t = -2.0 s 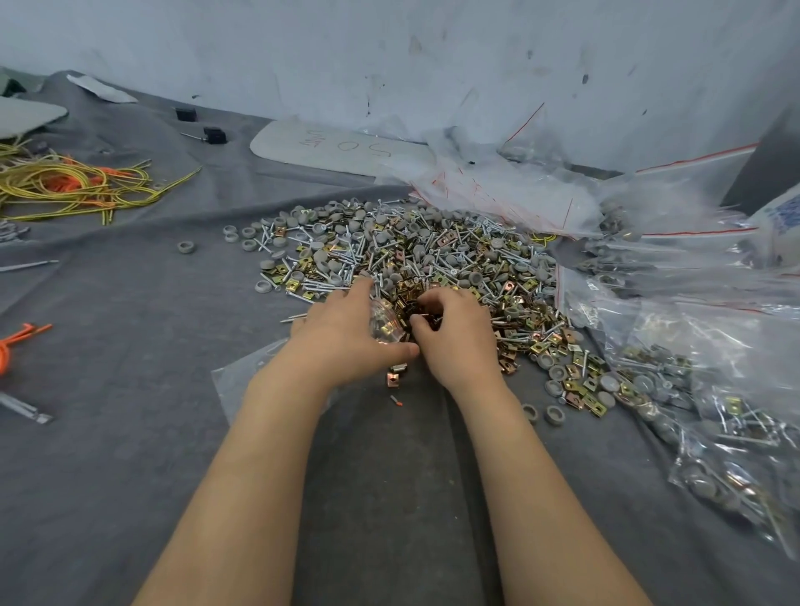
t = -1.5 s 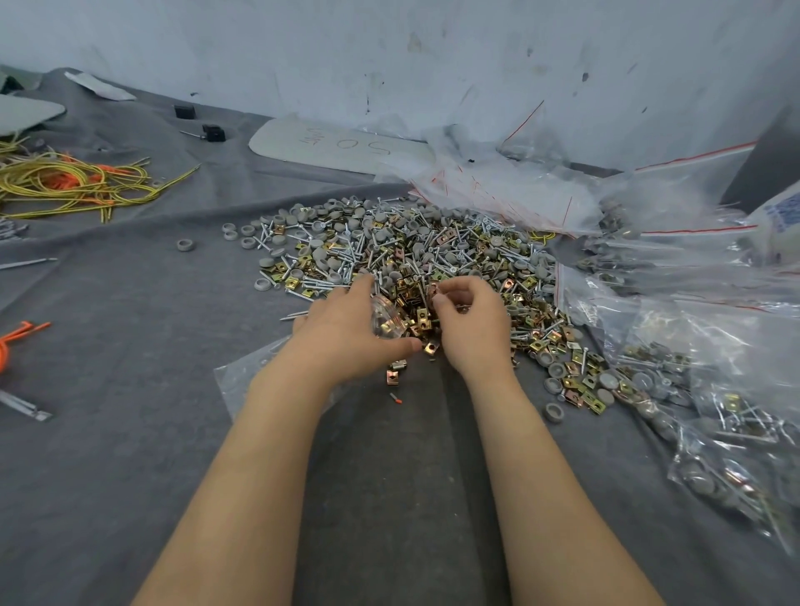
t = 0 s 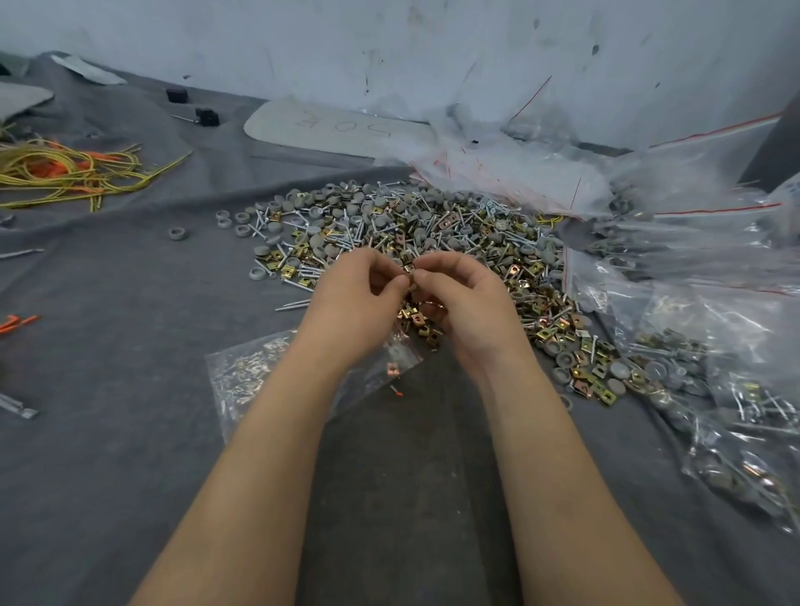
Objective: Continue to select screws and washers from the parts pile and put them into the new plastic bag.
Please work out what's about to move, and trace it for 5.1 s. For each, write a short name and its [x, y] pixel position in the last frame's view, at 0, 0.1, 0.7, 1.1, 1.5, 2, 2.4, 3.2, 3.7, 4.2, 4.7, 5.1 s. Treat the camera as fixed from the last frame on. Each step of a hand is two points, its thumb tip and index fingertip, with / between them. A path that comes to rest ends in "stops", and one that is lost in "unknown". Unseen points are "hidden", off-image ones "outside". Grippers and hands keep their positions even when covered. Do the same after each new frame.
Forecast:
small clear zip bag with red seal: [278, 369] [278, 369] [278, 369] [278, 369] [278, 369] [278, 369] [278, 369] [278, 369] [256, 362] [269, 353] stops
left hand: [404, 271]/[406, 272] [406, 272]/[409, 270] [417, 287]/[423, 273] [418, 282]/[424, 269] [416, 285]/[418, 267] [417, 292]/[423, 277] [423, 282]/[427, 269] [401, 260]/[403, 261] [430, 379]/[370, 260] [428, 337]/[381, 237] [437, 348]/[384, 244] [434, 348]/[386, 243]
right hand: [410, 276]/[413, 265] [413, 273]/[414, 262] [411, 278]/[417, 266] [414, 277]/[424, 264] [420, 277]/[425, 276] [415, 284]/[429, 283] [420, 281]/[424, 275] [423, 256]/[412, 267] [439, 282]/[433, 279] [407, 285]/[403, 281] [438, 298]/[446, 291] [444, 284]/[452, 288]

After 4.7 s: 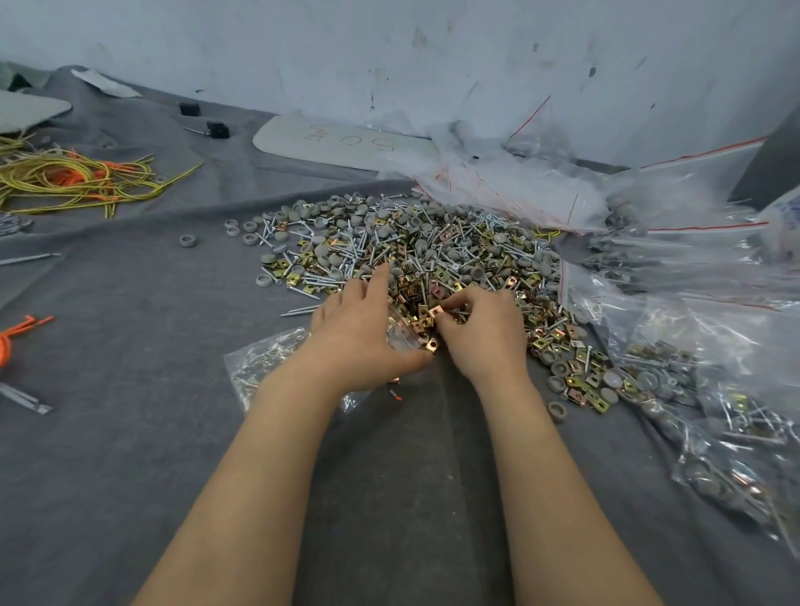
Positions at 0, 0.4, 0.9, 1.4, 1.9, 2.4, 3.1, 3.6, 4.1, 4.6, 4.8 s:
small clear zip bag with red seal: [272, 357] [271, 357] [271, 353] [271, 356] [274, 357] [339, 384] [276, 357] [270, 358] [266, 362] [260, 357] [259, 360]
left hand: [436, 354]/[386, 254] [433, 354]/[388, 253] [430, 343]/[387, 251] [428, 341]/[387, 251] [431, 316]/[378, 231] [432, 300]/[375, 235] [435, 335]/[391, 248] [432, 336]/[387, 248] [418, 330]/[376, 246] [398, 322]/[363, 243] [398, 323]/[364, 244]
right hand: [438, 307]/[445, 301] [443, 293]/[451, 297] [430, 298]/[427, 292] [422, 311]/[424, 304] [442, 281]/[446, 276] [441, 278]/[443, 274] [429, 327]/[435, 325] [428, 328]/[431, 331] [419, 273]/[404, 286] [385, 359]/[404, 351] [399, 338]/[404, 332]

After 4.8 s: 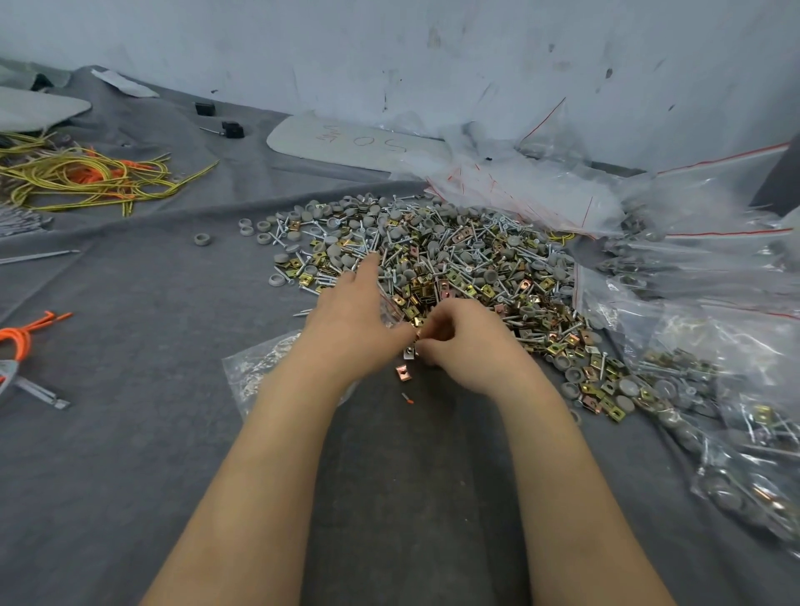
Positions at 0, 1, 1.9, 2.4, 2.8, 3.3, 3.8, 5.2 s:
small clear zip bag with red seal: [272, 360] [303, 375] [303, 375] [303, 375] [303, 375] [329, 371] [318, 368] [323, 366]
small dark metal fastener: hidden [458, 286] [455, 288] [449, 282] [437, 285] hidden hidden hidden
left hand: [411, 325]/[377, 245] [453, 294]/[466, 279] [447, 297]/[452, 293] [443, 291]/[450, 288] [437, 292]/[449, 291] [260, 220]/[267, 201] [251, 215]/[253, 195] [505, 364]/[479, 268]
right hand: [411, 341]/[417, 335] [462, 279]/[466, 282] [455, 292]/[446, 279] [459, 291]/[447, 271] [433, 287]/[436, 280] [420, 344]/[429, 336] [397, 363]/[402, 355] [471, 287]/[470, 286]

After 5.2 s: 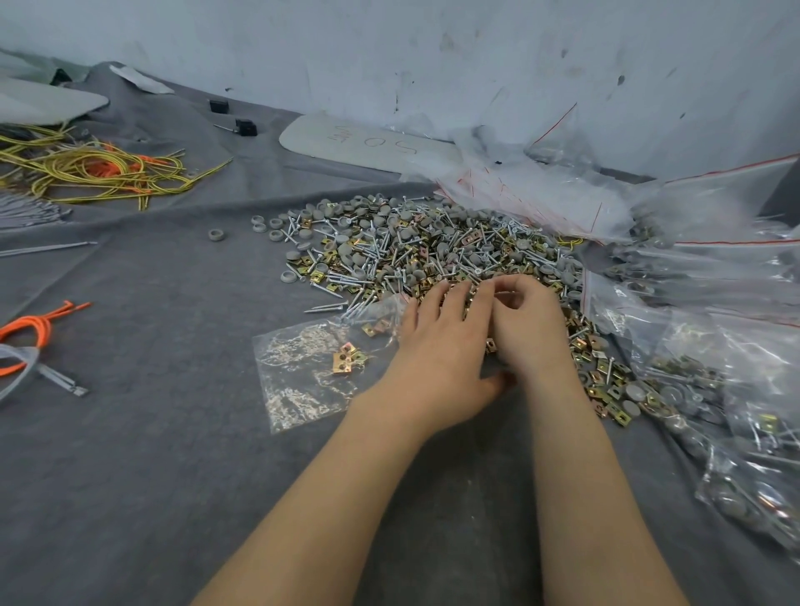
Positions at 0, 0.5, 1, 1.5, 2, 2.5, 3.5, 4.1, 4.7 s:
small clear zip bag with red seal: [332, 362] [319, 365] [290, 353] [277, 348] [281, 343] [302, 219] [259, 341] [266, 347] [246, 348]
left hand: [513, 366]/[490, 271] [468, 374]/[420, 262] [449, 364]/[401, 257] [426, 358]/[397, 261] [423, 330]/[386, 242] [335, 176]/[256, 135] [396, 291]/[338, 204] [398, 309]/[357, 220] [373, 282]/[316, 205]
right hand: [480, 289]/[480, 288] [471, 295]/[470, 292] [423, 304]/[418, 302] [414, 331]/[418, 327] [448, 291]/[432, 283] [438, 319]/[430, 319] [420, 302]/[405, 279] [410, 276]/[416, 269] [374, 300]/[383, 294]

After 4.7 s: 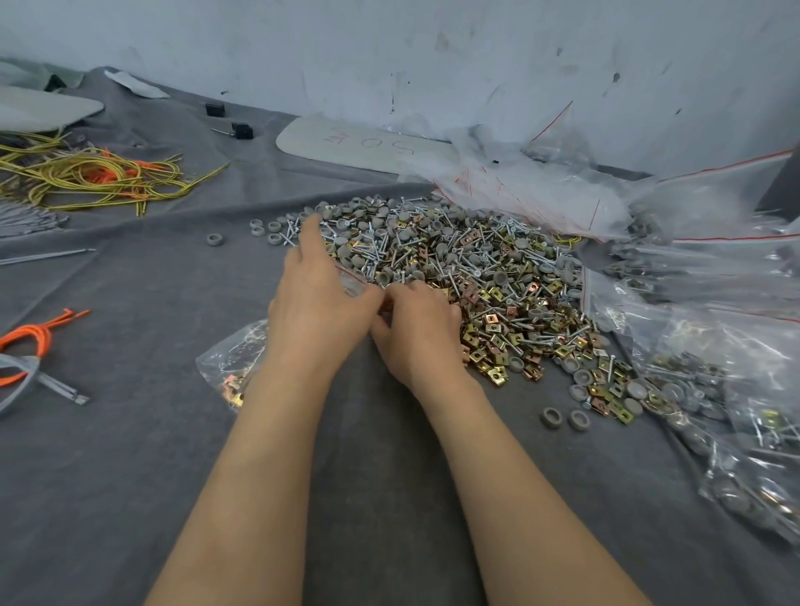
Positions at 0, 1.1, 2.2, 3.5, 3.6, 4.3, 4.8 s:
small clear zip bag with red seal: [248, 352] [261, 353] [276, 354] [279, 353] stops
left hand: [374, 285]/[315, 208] [390, 306]/[342, 223] [413, 314]/[371, 229] [415, 313]/[373, 227] [419, 312]/[374, 227] [418, 315]/[376, 228] [423, 317]/[383, 230]
right hand: [375, 302]/[384, 296] [387, 306]/[380, 259] [447, 267]/[435, 259] [428, 268]/[422, 259] [471, 265]/[460, 255] [445, 314]/[443, 306] [427, 275]/[437, 270]

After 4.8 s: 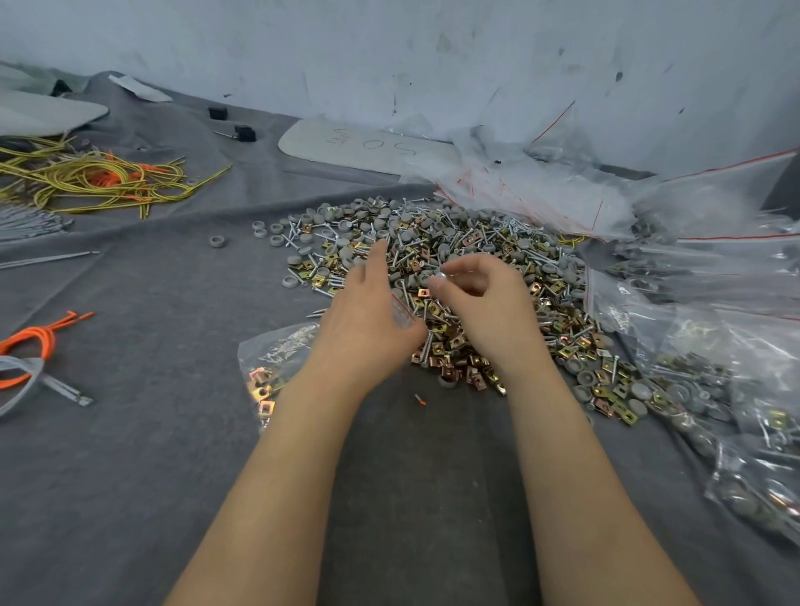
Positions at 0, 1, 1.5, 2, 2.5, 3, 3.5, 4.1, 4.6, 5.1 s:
left hand: [425, 318]/[384, 231] [429, 317]/[388, 228] [428, 317]/[385, 228] [423, 311]/[378, 225] [411, 272]/[357, 193] [425, 289]/[383, 205] [414, 273]/[362, 196] [425, 294]/[383, 210] [406, 268]/[349, 193] [427, 294]/[381, 212]
right hand: [429, 276]/[438, 271] [435, 368]/[445, 361] [445, 366]/[448, 352] [417, 252]/[408, 262] [405, 304]/[423, 291] [412, 252]/[410, 256] [405, 348]/[424, 348] [401, 262]/[399, 272] [403, 337]/[409, 329] [438, 261]/[449, 239]

